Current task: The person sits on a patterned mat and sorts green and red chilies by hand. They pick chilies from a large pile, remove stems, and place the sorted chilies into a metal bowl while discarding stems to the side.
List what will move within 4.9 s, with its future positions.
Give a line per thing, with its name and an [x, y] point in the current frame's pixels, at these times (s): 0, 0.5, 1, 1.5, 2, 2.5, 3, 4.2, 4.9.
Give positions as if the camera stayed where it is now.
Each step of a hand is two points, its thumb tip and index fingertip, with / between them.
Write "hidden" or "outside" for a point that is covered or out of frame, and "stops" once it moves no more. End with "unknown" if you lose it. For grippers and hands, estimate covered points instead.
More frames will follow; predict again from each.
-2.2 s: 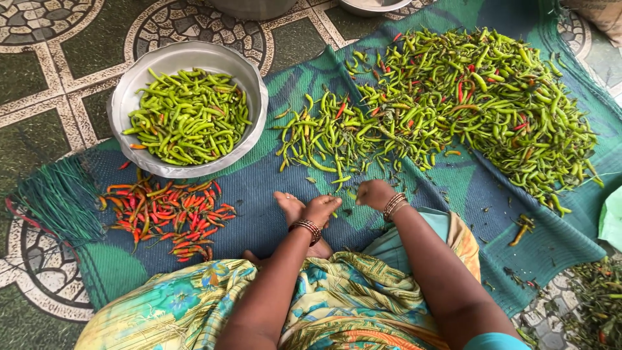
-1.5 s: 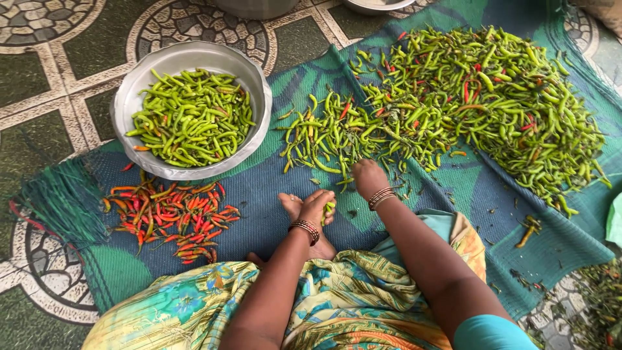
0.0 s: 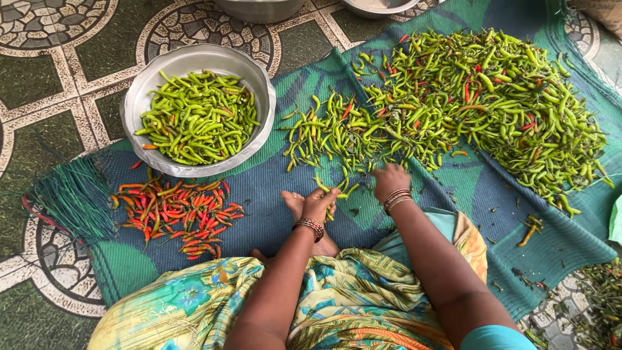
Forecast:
left hand: [337, 191]/[339, 195] [340, 194]/[338, 197] [339, 196]/[335, 192] [341, 197]/[340, 196] [342, 199]/[339, 199] [344, 198]/[337, 197] [344, 197]/[341, 193] [348, 199]/[345, 195] [342, 192]/[339, 194]
right hand: [377, 184]/[372, 175] [351, 189]/[350, 190] [356, 199]/[362, 198] [357, 196]/[354, 189] [366, 175]/[359, 168] [357, 178]/[353, 175] [348, 206]/[349, 199] [346, 202]/[350, 202] [359, 174]/[365, 173]

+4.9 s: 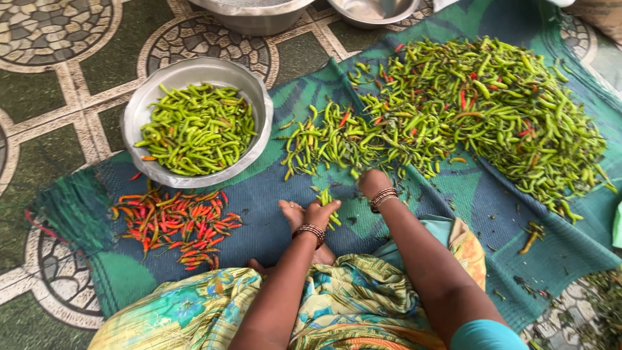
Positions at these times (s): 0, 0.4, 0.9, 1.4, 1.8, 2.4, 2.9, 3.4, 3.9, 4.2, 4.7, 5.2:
left hand: [339, 201]/[335, 202] [337, 200]/[332, 203] [338, 206]/[335, 206] [339, 205]/[336, 203] [343, 207]/[335, 205] [347, 213]/[339, 204] [233, 144]/[205, 133] [336, 211]/[337, 200] [336, 215]/[336, 215] [331, 212]/[334, 213] [337, 208]/[337, 208] [337, 215]/[335, 215]
right hand: [355, 182]/[361, 181] [348, 214]/[351, 213] [360, 200]/[365, 201] [350, 180]/[351, 176] [355, 197]/[355, 193] [353, 198]/[353, 197] [381, 180]/[377, 179] [354, 202]/[350, 197] [382, 183]/[386, 184] [368, 187]/[362, 183] [339, 218]/[342, 209] [340, 224]/[337, 208]

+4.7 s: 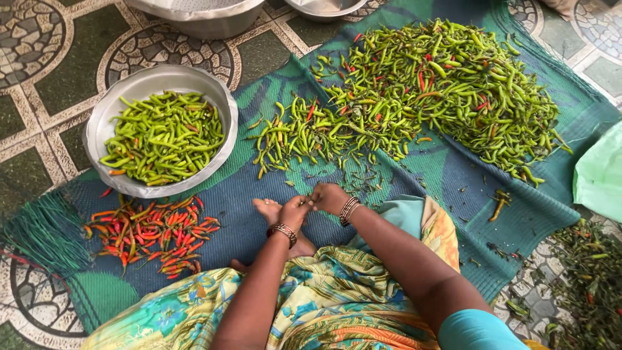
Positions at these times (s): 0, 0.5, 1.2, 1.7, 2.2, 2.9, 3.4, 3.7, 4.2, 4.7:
right hand: [315, 210]/[317, 202] [316, 216]/[312, 201] [349, 159]/[357, 158] [347, 176]/[356, 171] [344, 181]/[351, 168] [335, 182]/[342, 174] [311, 204]/[318, 198] [313, 202]/[314, 195] [322, 199]/[317, 196] [312, 209]/[313, 204]

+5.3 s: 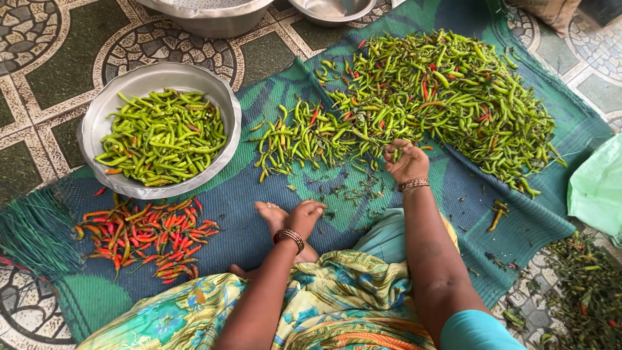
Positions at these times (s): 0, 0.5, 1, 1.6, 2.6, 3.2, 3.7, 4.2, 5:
small bunch of chili stems and scraps: [316, 210] [310, 210] [317, 207] [307, 195] hidden hidden hidden hidden hidden
left hand: [323, 210]/[327, 203] [320, 209]/[315, 209] [321, 211]/[318, 209] [312, 200]/[312, 195] [314, 262]/[314, 241] [346, 202]/[347, 196] [250, 230]/[279, 211] [343, 262]/[340, 245] [346, 262]/[346, 262]
right hand: [406, 146]/[398, 146] [342, 179]/[348, 178] [321, 203]/[318, 198] [334, 187]/[335, 182] [389, 245]/[380, 227] [439, 187]/[447, 173] [433, 261]/[437, 253] [450, 284]/[452, 276] [486, 184]/[489, 183]

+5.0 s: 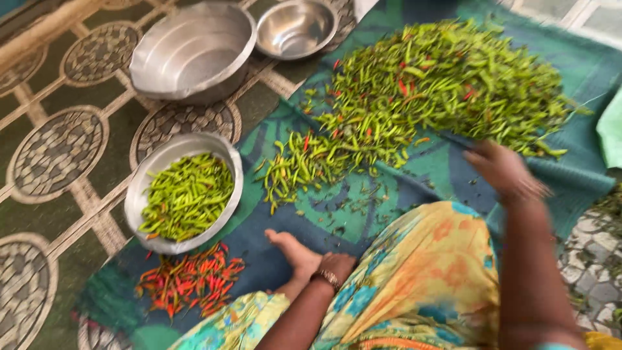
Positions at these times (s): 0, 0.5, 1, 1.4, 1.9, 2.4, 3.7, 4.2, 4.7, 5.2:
small bunch of green chilies: hidden hidden hidden hidden hidden [331, 239] [323, 226] [327, 232] [317, 230] [325, 232]
left hand: [351, 264]/[352, 264] [284, 182]/[278, 175] [336, 207]/[338, 200] [304, 231]/[308, 228] [308, 236]/[308, 226] [330, 242]/[329, 235] [331, 229]/[330, 222] [333, 236]/[330, 226] [331, 230]/[324, 229] [338, 234]/[328, 228]
right hand: [470, 159]/[478, 157] [367, 201]/[371, 191] [364, 200]/[368, 194] [341, 192]/[340, 185] [340, 177]/[343, 172] [336, 232]/[337, 234] [330, 224]/[331, 221] [333, 223]/[330, 215] [337, 213]/[334, 200] [332, 215]/[343, 219]

